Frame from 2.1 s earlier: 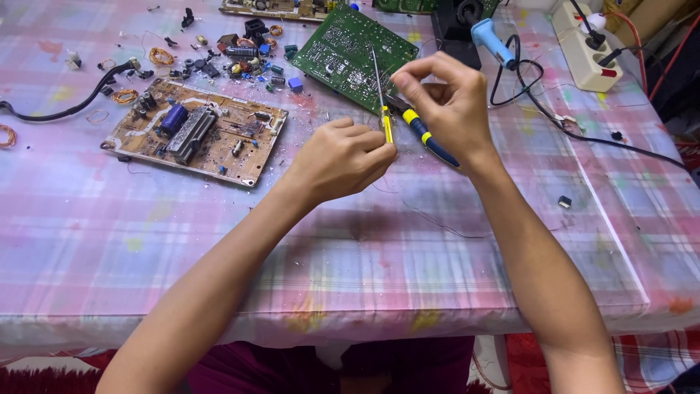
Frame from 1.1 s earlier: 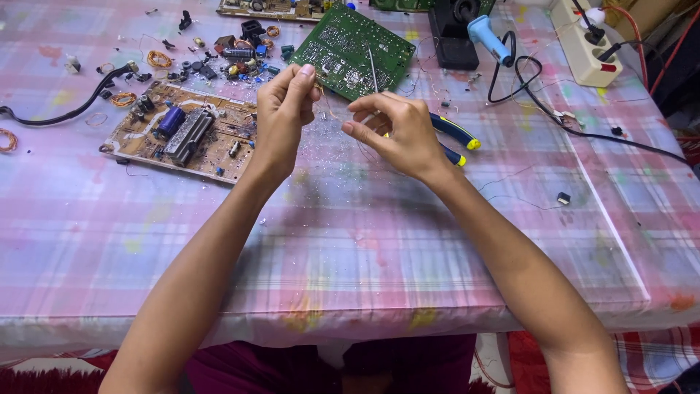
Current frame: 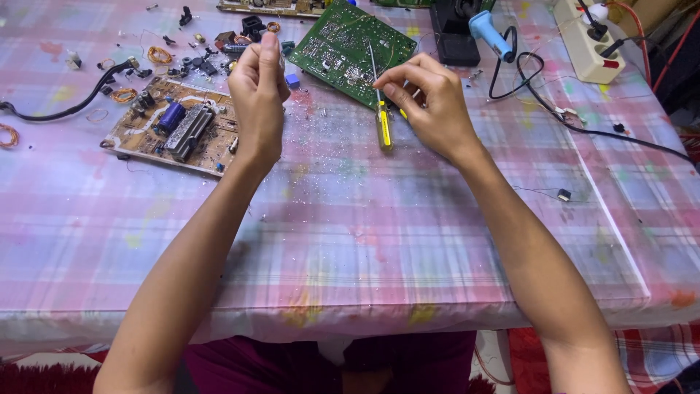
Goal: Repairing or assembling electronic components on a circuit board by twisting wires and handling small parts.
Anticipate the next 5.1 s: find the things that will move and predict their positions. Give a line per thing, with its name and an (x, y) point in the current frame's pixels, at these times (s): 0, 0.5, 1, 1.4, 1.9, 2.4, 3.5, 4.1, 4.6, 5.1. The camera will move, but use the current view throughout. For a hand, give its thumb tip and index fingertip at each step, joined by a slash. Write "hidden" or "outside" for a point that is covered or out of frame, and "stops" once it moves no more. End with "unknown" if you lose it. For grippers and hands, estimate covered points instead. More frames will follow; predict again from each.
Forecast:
thin copper wire coil: (273, 46) (329, 77) (321, 75) (309, 78) (287, 72) (271, 68) (318, 87) (312, 78) (298, 71) (302, 74)
left hand: (270, 39)/(277, 73) (353, 103)/(336, 85) (352, 114)/(328, 86) (352, 100)/(315, 82) (338, 85)/(297, 75) (328, 73)/(282, 74) (365, 109)/(321, 97) (359, 98)/(318, 89) (339, 85)/(306, 82) (344, 90)/(309, 87)
right hand: (383, 86)/(376, 85) (398, 93)/(398, 114) (417, 71)/(413, 56) (339, 140)/(361, 104) (357, 125)/(360, 96) (368, 116)/(369, 104) (417, 91)/(398, 41) (381, 110)/(371, 105) (346, 132)/(351, 105) (452, 72)/(380, 61)

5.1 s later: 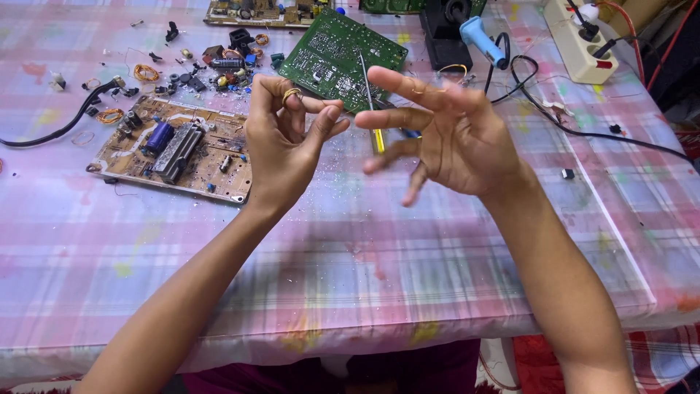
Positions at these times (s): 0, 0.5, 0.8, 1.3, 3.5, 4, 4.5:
thin copper wire coil: (291, 95) (270, 91) (284, 99) (272, 87) (223, 62) (251, 81) (273, 92)
left hand: (335, 109)/(299, 108) (317, 95)/(279, 101) (331, 103)/(293, 111) (308, 90)/(279, 98) (273, 62)/(231, 74) (299, 81)/(260, 90) (324, 99)/(278, 100)
right hand: (447, 90)/(372, 79) (397, 131)/(384, 143) (485, 125)/(441, 14) (401, 101)/(391, 123) unknown

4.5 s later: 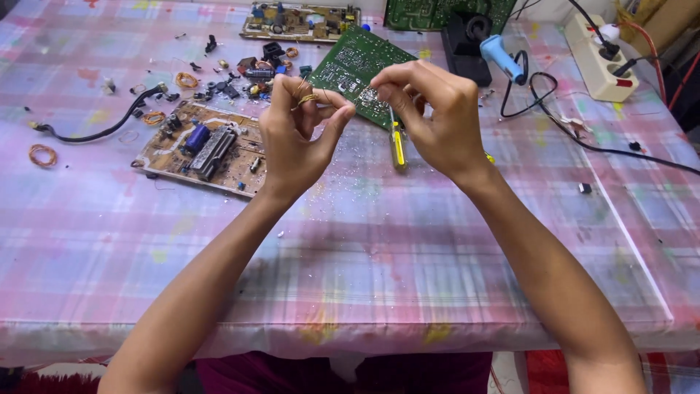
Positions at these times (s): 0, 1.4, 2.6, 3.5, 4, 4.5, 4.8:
thin copper wire coil: (307, 100) (314, 106) (316, 107) (312, 104) (310, 102) (353, 111) (358, 119)
left hand: (352, 107)/(311, 107) (357, 110)/(317, 117) (358, 110)/(321, 115) (346, 102)/(312, 113) (347, 103)/(313, 113) (389, 145)/(356, 122) (385, 138)/(361, 131)
right hand: (377, 84)/(374, 86) (357, 139)/(366, 138) (380, 147)/(368, 155) (372, 141)/(373, 132) (422, 82)/(419, 86) (386, 109)/(389, 109) (382, 112)/(390, 101)

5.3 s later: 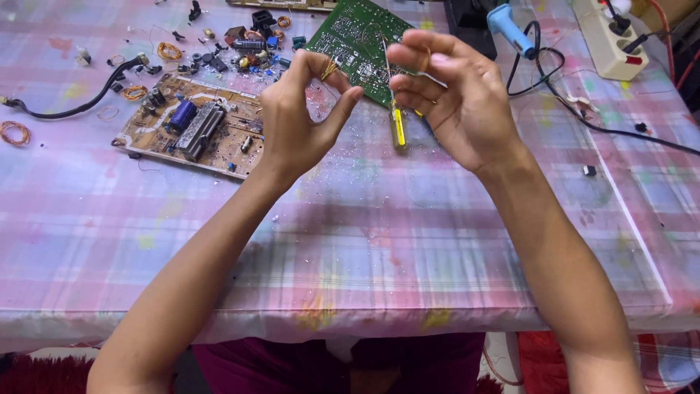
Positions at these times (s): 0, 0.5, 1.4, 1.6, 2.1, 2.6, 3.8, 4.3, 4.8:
thin copper wire coil: (329, 70) outside outside (336, 6) (289, 65) (262, 21) (244, 34) (248, 34) (293, 50)
left hand: (361, 84)/(335, 81) outside (340, 72)/(325, 22) (342, 86)/(319, 32) (297, 119)/(281, 89) (290, 40)/(260, 42) (253, 56)/(246, 49) (257, 54)/(250, 49) (313, 69)/(303, 65)
right hand: (433, 59)/(408, 39) outside outside outside (433, 24)/(452, 14) (452, 106)/outside unknown

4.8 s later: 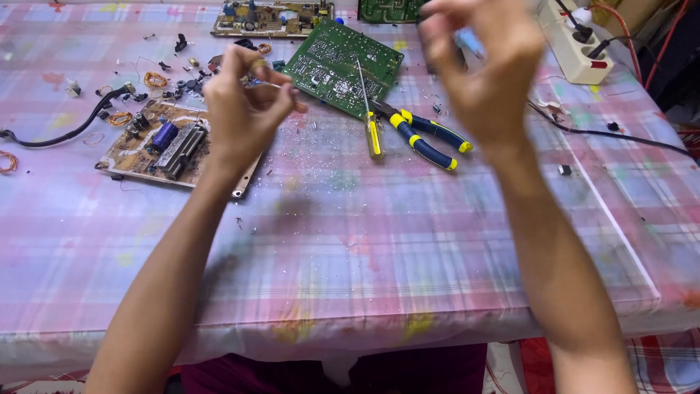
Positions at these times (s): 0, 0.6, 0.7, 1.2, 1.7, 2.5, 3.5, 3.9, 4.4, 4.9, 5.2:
thin copper wire coil: (257, 67) (306, 83) (305, 77) (301, 77) (337, 98) (307, 73) (314, 79) (347, 106) (311, 80) (339, 108) (338, 113)
left hand: (284, 86)/(273, 82) (341, 119)/(311, 97) (333, 109)/(319, 87) (296, 73)/(304, 80) (334, 103)/(339, 111) (305, 85)/(316, 71) (314, 90)/(321, 78) (339, 114)/(350, 109) (310, 92)/(327, 73) (328, 115)/(340, 109) (335, 113)/(337, 118)
right hand: (432, 16)/(426, 16) (342, 100)/(347, 105) (340, 106)/(343, 107) (377, 123)/(375, 103) (350, 94)/(348, 91) (320, 128)/(327, 125) (323, 119)/(324, 129) (350, 88)/(361, 94) (326, 122)/(326, 134) (340, 105)/(355, 112) (337, 104)/(362, 105)

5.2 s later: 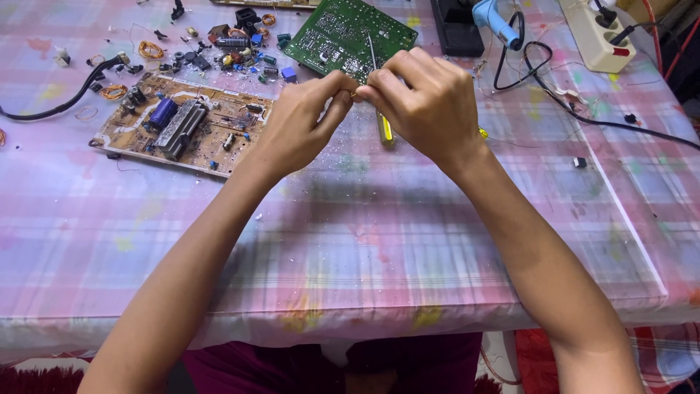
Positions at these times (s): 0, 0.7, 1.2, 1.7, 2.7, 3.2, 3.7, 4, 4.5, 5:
thin copper wire coil: (354, 94) (345, 88) (339, 79) (326, 70) (348, 92) (352, 94) (360, 105) (344, 81) (350, 91) (345, 93)
left hand: (350, 94)/(352, 99) (340, 83)/(344, 100) (337, 80)/(332, 96) (324, 73)/(325, 85) (343, 96)/(337, 97) (348, 100)/(341, 102) (357, 106)/(361, 107) (347, 88)/(347, 92) (350, 92)/(347, 101) (342, 95)/(339, 101)
right hand: (355, 84)/(380, 86) (370, 94)/(365, 92) (425, 14)/(424, 18) (372, 95)/(372, 78) (417, 51)/(417, 45) (390, 81)/(394, 80) (428, 116)/(412, 118) (374, 146)/(367, 142) (388, 96)/(387, 90) (373, 126)/(387, 122)

